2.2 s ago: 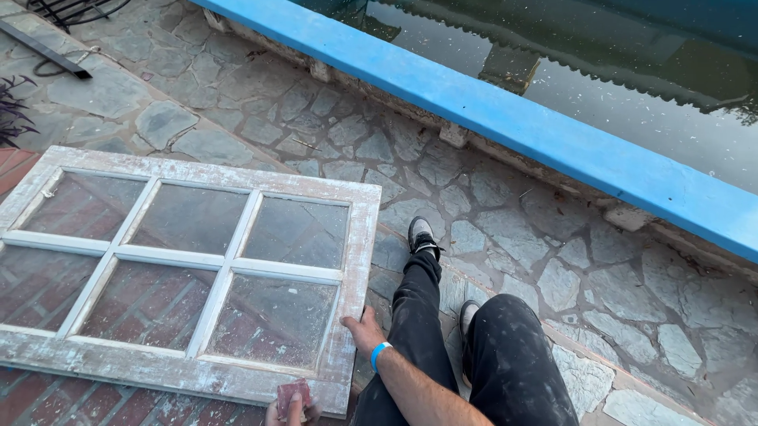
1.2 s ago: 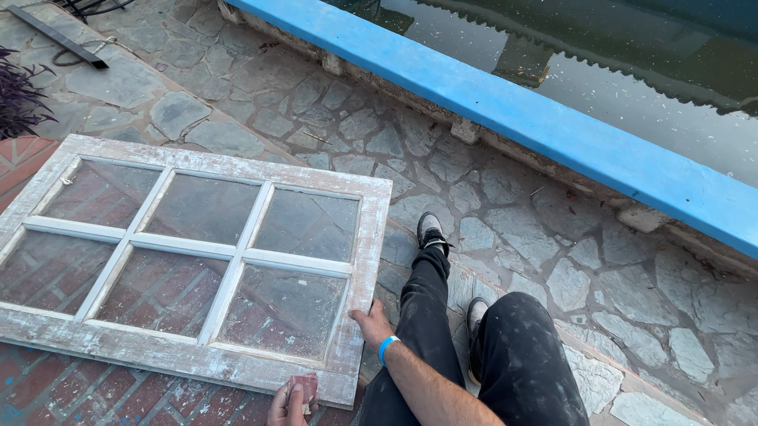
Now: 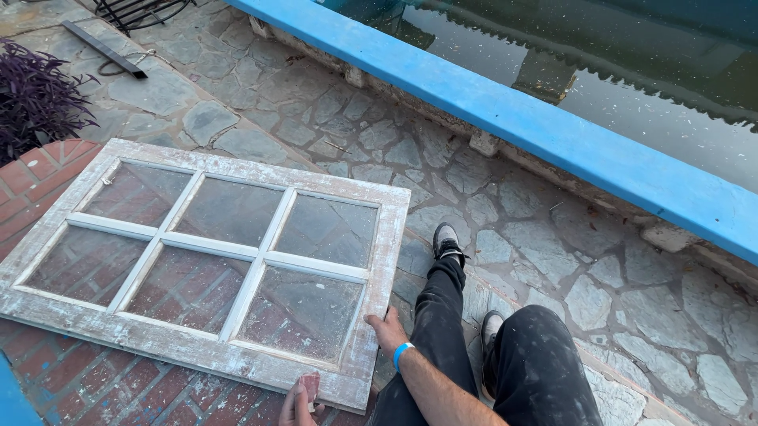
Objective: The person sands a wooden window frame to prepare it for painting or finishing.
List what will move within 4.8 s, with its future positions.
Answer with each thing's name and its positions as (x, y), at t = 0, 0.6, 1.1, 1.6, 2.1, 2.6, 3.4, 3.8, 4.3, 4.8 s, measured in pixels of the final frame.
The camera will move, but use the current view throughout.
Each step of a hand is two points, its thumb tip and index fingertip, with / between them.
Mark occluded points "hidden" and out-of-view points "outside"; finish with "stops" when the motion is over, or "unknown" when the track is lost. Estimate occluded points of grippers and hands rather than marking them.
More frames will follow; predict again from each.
white wooden six-pane window frame: (211, 248) (210, 251) (216, 263) (249, 288) (253, 305) (253, 310) (252, 322) (254, 326) (255, 322) (252, 336)
folded red sandpaper: (308, 387) (293, 388) outside stops
left hand: (298, 390)/(306, 380) (289, 391)/(292, 380) (262, 363)/(258, 344) (344, 401)/(321, 364) (324, 385)/(294, 352) (363, 422)/(344, 378) (355, 417)/(332, 376) (332, 401)/(307, 367) (340, 399)/(317, 366) (298, 377)/(270, 354)

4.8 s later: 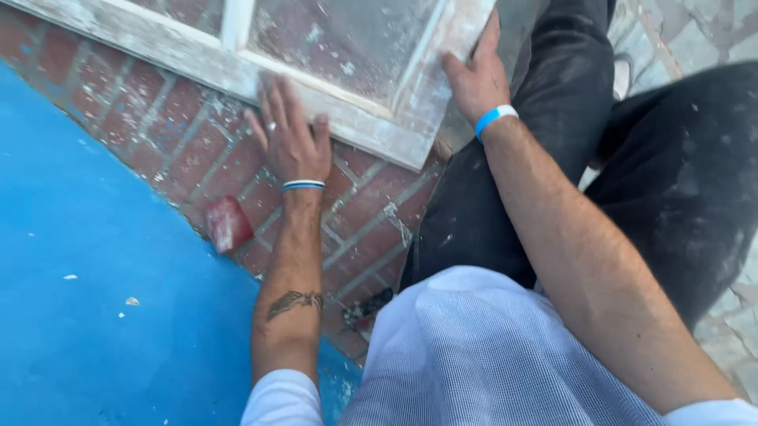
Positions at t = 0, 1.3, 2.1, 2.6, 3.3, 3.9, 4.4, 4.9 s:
white wooden six-pane window frame: (272, 45) outside outside outside outside (249, 0) outside outside
left hand: (342, 116)/(301, 79) (309, 96)/(258, 53) (326, 116)/(289, 66) (407, 180)/(400, 133) (399, 163)/(380, 119) (283, 104)/(246, 62) (300, 119)/(282, 78) (281, 121)/(268, 70)
right hand: (452, 57)/(497, 10) (465, 21)/(463, 22) (467, 17)/(464, 21) (465, 24)/(462, 24) (464, 30)/(466, 25) (462, 34)/(473, 14) (468, 29)/(476, 14) (471, 26)/(473, 19)

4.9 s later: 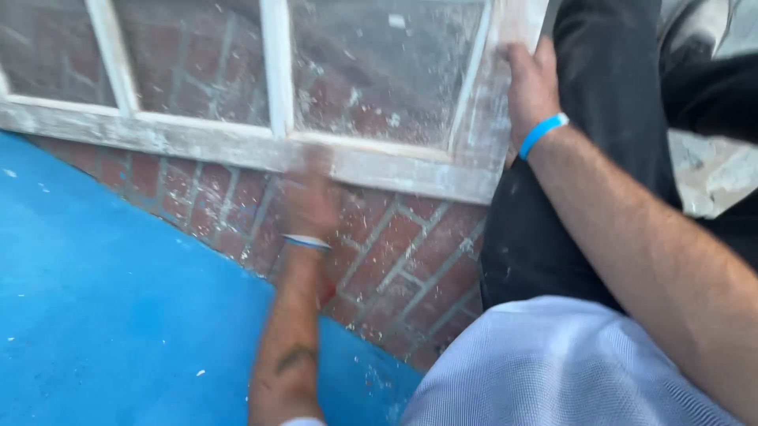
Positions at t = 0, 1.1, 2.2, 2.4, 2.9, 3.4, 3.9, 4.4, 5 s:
white wooden six-pane window frame: (275, 77) (276, 99) (270, 90) (287, 88) (286, 94) (285, 66) (294, 46) (307, 68) (327, 19)
left hand: (335, 194)/(313, 150) (259, 155)/(211, 127) (322, 152)/(270, 144) (326, 150)/(273, 141) (328, 142)/(276, 141) (401, 169)/(343, 154) (351, 173)/(306, 150) (296, 133)/(249, 129) (443, 196)/(385, 164)
right hand: (511, 54)/(510, 41) (512, 55)/(513, 42) (514, 47)/(509, 36) (515, 50)/(512, 38) (517, 44)/(508, 38) (527, 27)/(513, 30) (521, 35)/(511, 38) (527, 26)/(512, 32) (507, 43)/(525, 34)

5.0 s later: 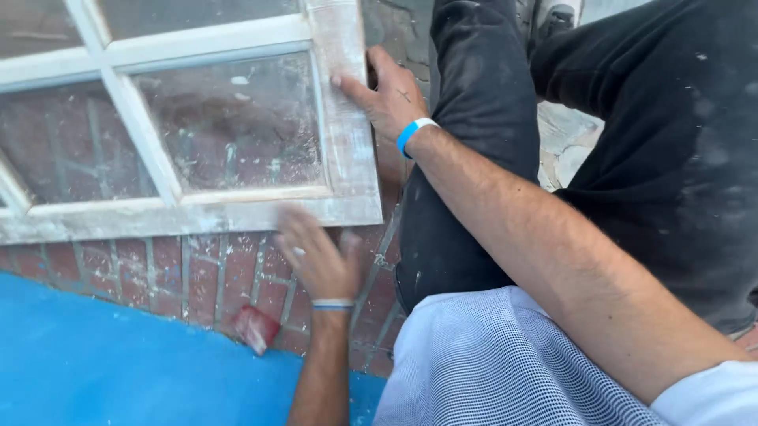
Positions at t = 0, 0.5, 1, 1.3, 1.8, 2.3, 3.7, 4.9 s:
white wooden six-pane window frame: (160, 106) (168, 136) (170, 162) (170, 162) (179, 181) (167, 189) (120, 145) (143, 151)
left hand: (339, 226)/(280, 209) (339, 230)/(288, 202) (339, 222)/(279, 209) (345, 226)/(291, 211) (353, 228)/(311, 207) (373, 231)/(336, 199) (209, 213)/(162, 207) (177, 206)/(125, 212)
right hand: (340, 85)/(361, 68) (341, 136)/(374, 42) (385, 136)/(351, 113) (417, 185)/(355, 137) (409, 186)/(350, 159) (403, 182)/(348, 163) (349, 262)/(328, 231) (370, 269)/(313, 226)

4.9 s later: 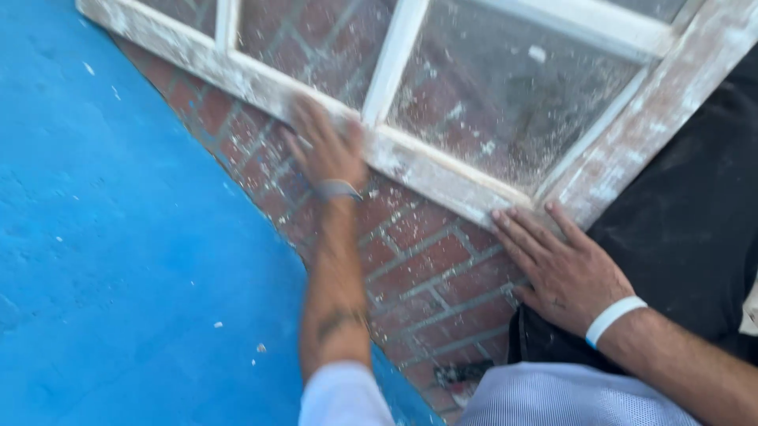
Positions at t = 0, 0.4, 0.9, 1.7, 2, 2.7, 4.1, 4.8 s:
white wooden six-pane window frame: (415, 65) (399, 60) (407, 74) (405, 82) (418, 91) (418, 86) (427, 76) (409, 34)
left hand: (357, 125)/(308, 102) (359, 128)/(311, 106) (318, 101)/(274, 80) (332, 153)/(301, 105) (300, 115)/(269, 85) (327, 145)/(297, 106) (323, 114)/(281, 99) (356, 120)/(304, 99)
right hand: (518, 296)/(498, 226) (507, 296)/(487, 226) (513, 290)/(490, 218) (398, 200)/(385, 151) (398, 200)/(386, 149) (403, 202)/(387, 148) (397, 207)/(383, 151) (400, 207)/(379, 147)

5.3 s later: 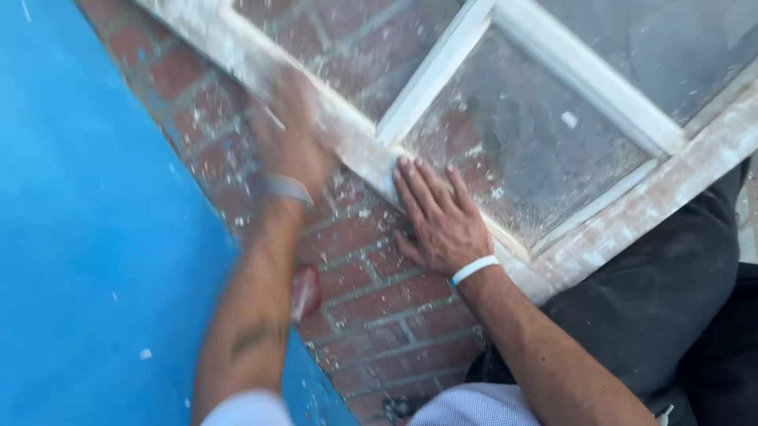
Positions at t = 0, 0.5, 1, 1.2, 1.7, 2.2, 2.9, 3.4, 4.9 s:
white wooden six-pane window frame: (450, 83) (458, 78) (454, 75) (458, 91) (461, 24) (444, 54) (440, 66) (441, 71) (430, 77)
left hand: (336, 131)/(303, 74) (346, 136)/(313, 81) (352, 146)/(327, 96) (318, 72)/(271, 34) (326, 116)/(315, 69) (268, 50)/(265, 52) (251, 36)/(252, 41) (312, 75)/(298, 62) (345, 116)/(354, 112)

